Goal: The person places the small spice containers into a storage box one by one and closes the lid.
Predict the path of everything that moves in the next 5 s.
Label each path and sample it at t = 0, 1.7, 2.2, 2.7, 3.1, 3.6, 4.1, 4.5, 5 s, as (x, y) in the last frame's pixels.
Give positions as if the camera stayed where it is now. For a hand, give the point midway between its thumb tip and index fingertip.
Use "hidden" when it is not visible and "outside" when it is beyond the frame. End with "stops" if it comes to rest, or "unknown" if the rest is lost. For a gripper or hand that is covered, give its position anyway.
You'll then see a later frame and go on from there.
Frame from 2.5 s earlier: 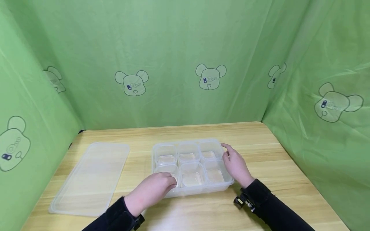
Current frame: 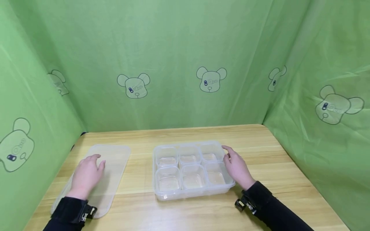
translucent rectangular plastic lid: (95, 179) (101, 180) (106, 178) (111, 176) (112, 174) (113, 169) (111, 155) (117, 144) (134, 137)
left hand: (112, 158) (89, 177) unknown

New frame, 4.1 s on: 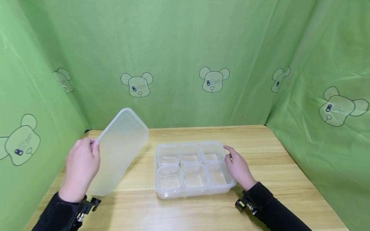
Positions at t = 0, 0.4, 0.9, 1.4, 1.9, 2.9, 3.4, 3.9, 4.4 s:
translucent rectangular plastic lid: (114, 152) (120, 142) (137, 135) (157, 135) (173, 142) (188, 157) (190, 159) (192, 161) (193, 163)
left hand: (107, 142) (116, 138) (135, 134) (160, 135) (177, 143) (199, 173) (201, 178) (203, 181) (205, 185)

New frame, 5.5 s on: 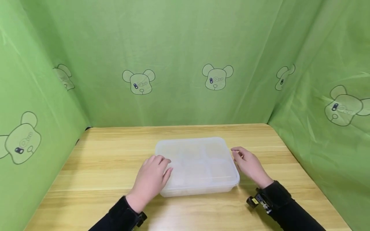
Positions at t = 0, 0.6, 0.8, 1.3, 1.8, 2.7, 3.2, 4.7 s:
left hand: (180, 164) (167, 160) stops

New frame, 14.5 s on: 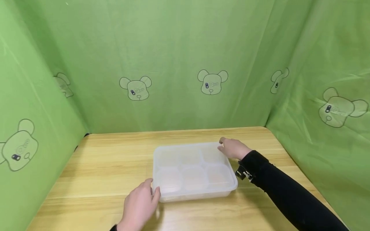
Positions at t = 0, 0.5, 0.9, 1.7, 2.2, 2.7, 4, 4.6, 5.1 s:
left hand: (165, 182) (166, 185) (165, 184) (164, 173) (163, 163) (164, 154) (174, 138) stops
right hand: (227, 144) (226, 144) (227, 144) (232, 147) (237, 155) (239, 159) (234, 178) (231, 183) (230, 184)

